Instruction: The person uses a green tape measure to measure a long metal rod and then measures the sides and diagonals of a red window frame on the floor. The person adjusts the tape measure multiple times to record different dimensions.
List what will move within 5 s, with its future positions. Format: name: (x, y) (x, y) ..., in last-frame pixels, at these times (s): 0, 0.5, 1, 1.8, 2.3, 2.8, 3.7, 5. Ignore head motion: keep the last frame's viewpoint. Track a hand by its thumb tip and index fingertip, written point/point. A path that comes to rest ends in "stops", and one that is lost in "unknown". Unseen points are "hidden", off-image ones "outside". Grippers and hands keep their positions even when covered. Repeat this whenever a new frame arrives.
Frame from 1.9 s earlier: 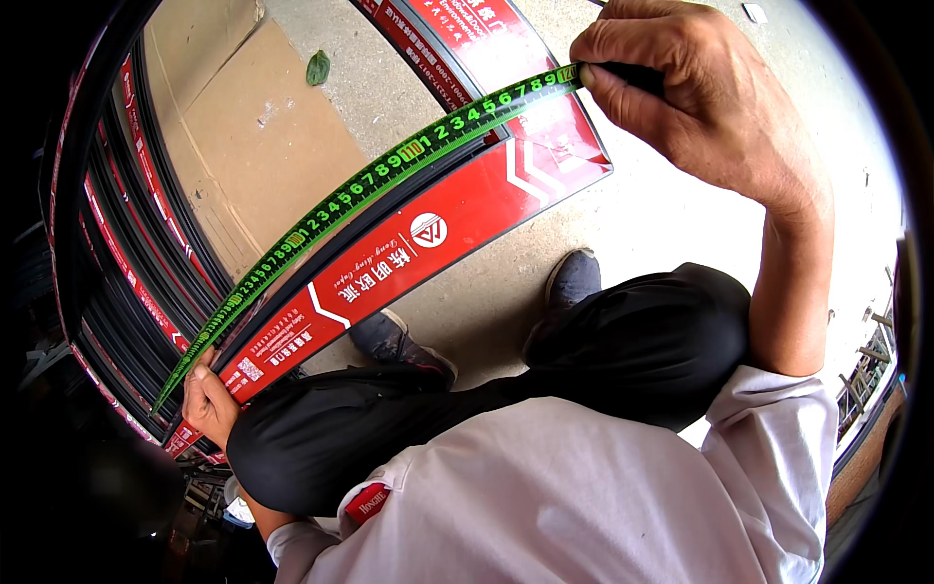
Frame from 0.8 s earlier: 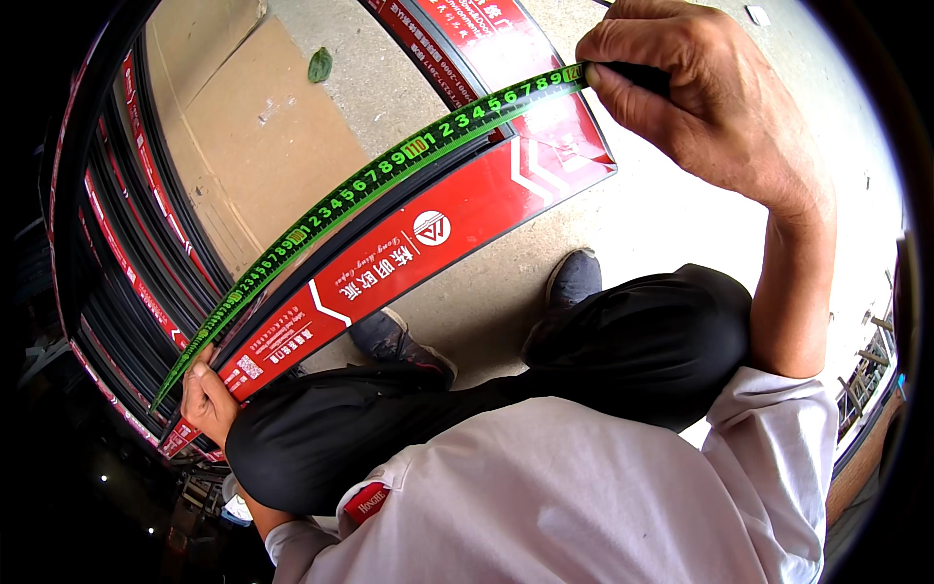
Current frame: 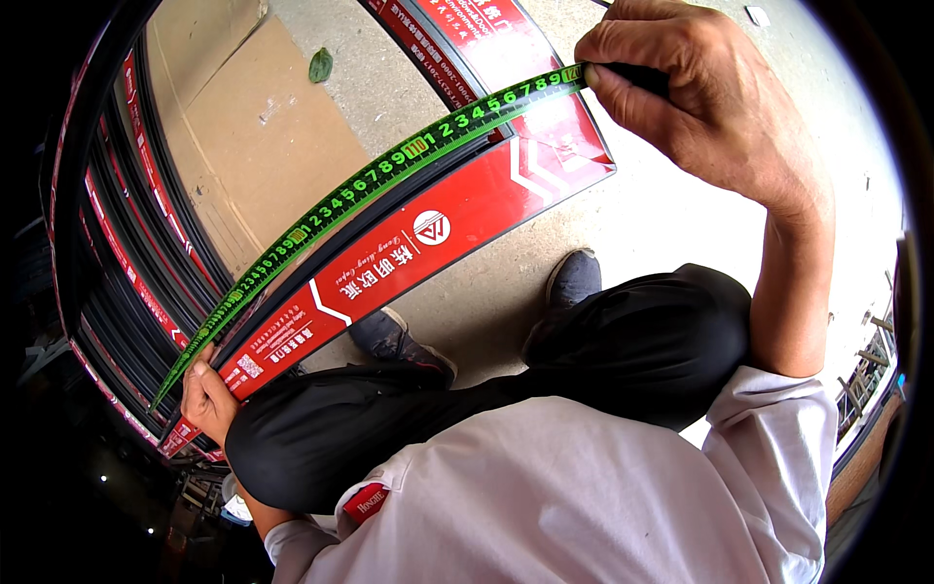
green tape measure: (368, 181) (367, 182) (365, 183) (368, 180) (298, 254) (250, 279) (209, 264) (190, 239)
red window frame: (375, 267) (373, 269) (371, 271) (374, 267) (323, 327) (269, 358) (258, 358) (215, 371)
left hand: (197, 363)/(205, 347) (197, 367)/(205, 351) (197, 367)/(205, 352) (197, 365)/(205, 350) (209, 365)/(212, 351) (219, 356)/(223, 352) (220, 351)/(231, 361) (232, 326)/(233, 322)
right hand: (617, 89)/(619, 87) (606, 86)/(614, 87) (609, 86)/(618, 87) (614, 92)/(618, 89) (616, 78)/(615, 67) (598, 39)/(599, 37) outside (630, 52)/(627, 55)

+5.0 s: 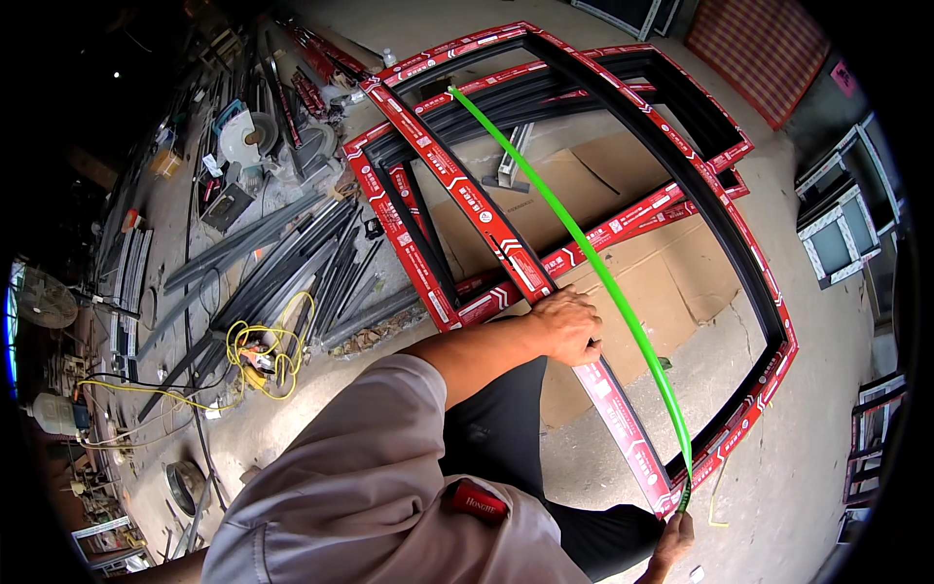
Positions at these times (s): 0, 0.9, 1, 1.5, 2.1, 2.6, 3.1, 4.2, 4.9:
green tape measure: (584, 244) (595, 253) (596, 255) (597, 259) stops
right hand: (680, 513)/(676, 513) (686, 500)/(689, 498) stops

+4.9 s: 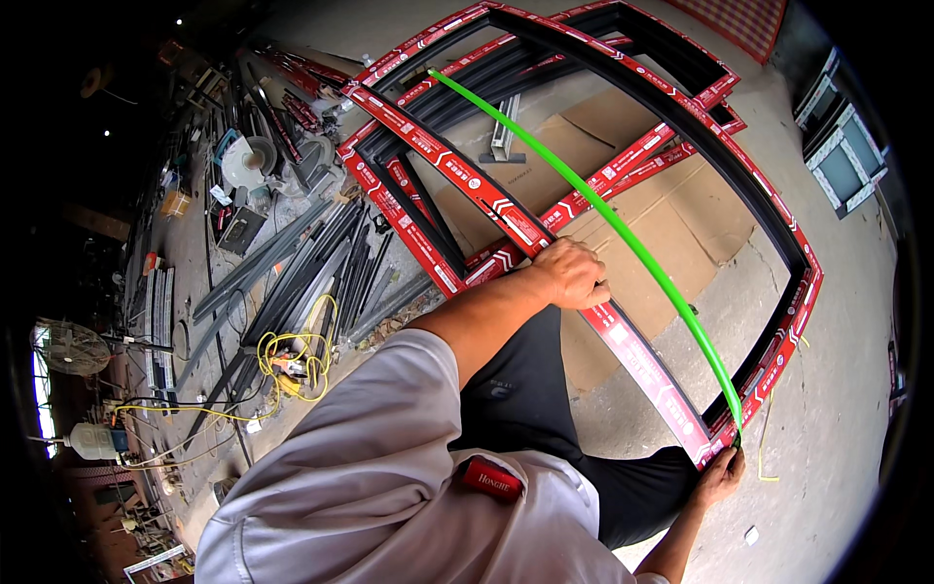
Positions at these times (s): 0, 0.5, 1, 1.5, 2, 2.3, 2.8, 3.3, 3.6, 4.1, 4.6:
green tape measure: (609, 215) (610, 216) (611, 219) (623, 233) (644, 263) (645, 263) (652, 271) (655, 275) (657, 276) (661, 281) (669, 291)
red window frame: (534, 238) (534, 239) (533, 240) (550, 254) (549, 260) (549, 257) (548, 253) stops
left hand: (605, 286)/(587, 279) (604, 285)/(586, 278) (601, 287)/(585, 281) (598, 278)/(584, 269) (593, 274)/(585, 267) stops

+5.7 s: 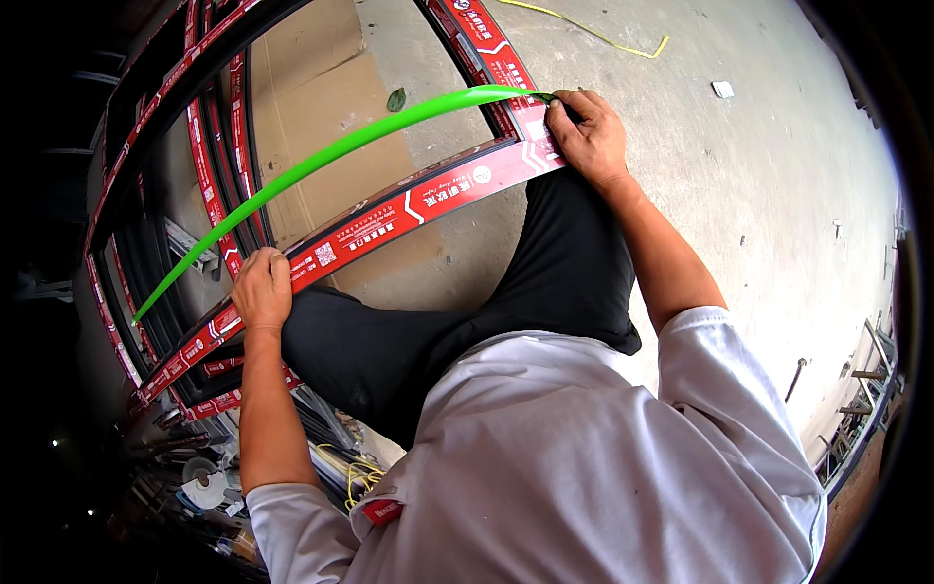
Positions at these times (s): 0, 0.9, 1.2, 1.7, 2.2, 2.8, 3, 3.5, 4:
green tape measure: (309, 164) (264, 186) (262, 188) (263, 185) (259, 191) (258, 190) (259, 195) (273, 222) (273, 224)
left hand: (275, 254)/(276, 258) (291, 246)/(290, 253) stops
right hand: (556, 104)/(556, 97) (571, 93)/(574, 85) (568, 92)/(571, 84) (569, 93)/(572, 85) (567, 94)/(569, 86) (569, 96)/(570, 89) (572, 99)/(568, 95) (582, 112)/(586, 119) (583, 95)/(588, 101)

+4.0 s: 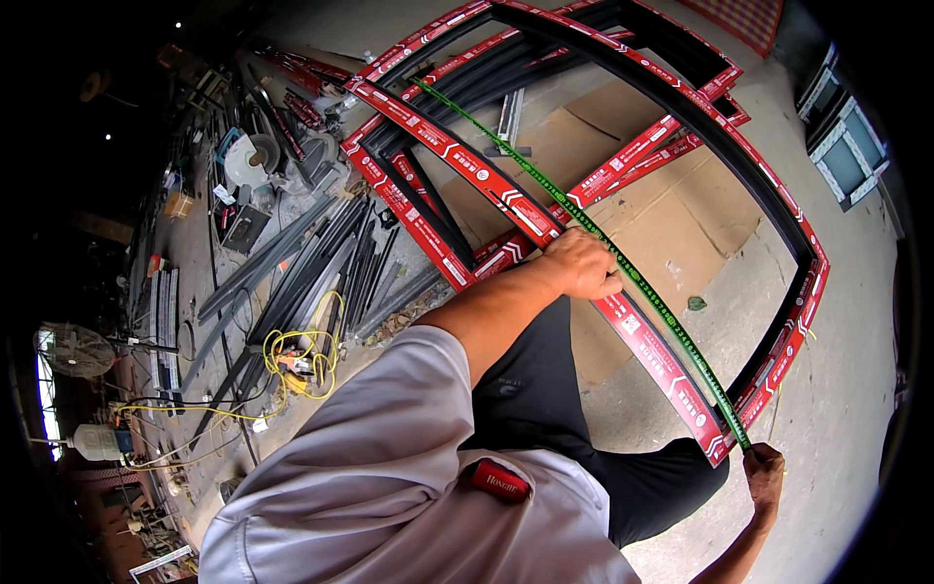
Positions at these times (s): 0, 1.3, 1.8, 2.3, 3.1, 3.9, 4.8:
green tape measure: (593, 228) (595, 224) (600, 219) (599, 219) (590, 219) (584, 217) (583, 210)
right hand: (750, 453)/(747, 457) (747, 454)/(743, 459) (748, 452)/(745, 459) (748, 453)/(745, 460) (746, 450)/(742, 455) (749, 434)/(744, 440) (751, 422)/(745, 425)

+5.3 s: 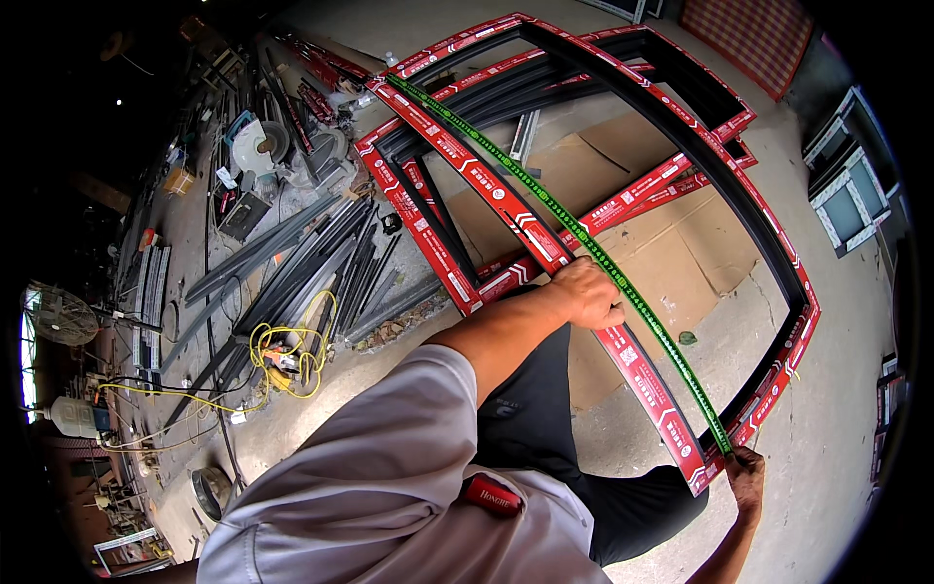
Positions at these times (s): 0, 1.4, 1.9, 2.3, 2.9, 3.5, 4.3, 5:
green tape measure: (588, 239) (588, 242) (586, 239) (588, 237) (586, 236) (733, 136) (816, 416) (760, 440)
right hand: (730, 454)/(724, 459) (727, 457)/(721, 458) (728, 456)/(721, 457) (726, 457)/(720, 461) (726, 457)/(719, 459) (732, 457)/(724, 460) (737, 486)/(734, 484) (733, 479)/(730, 475)

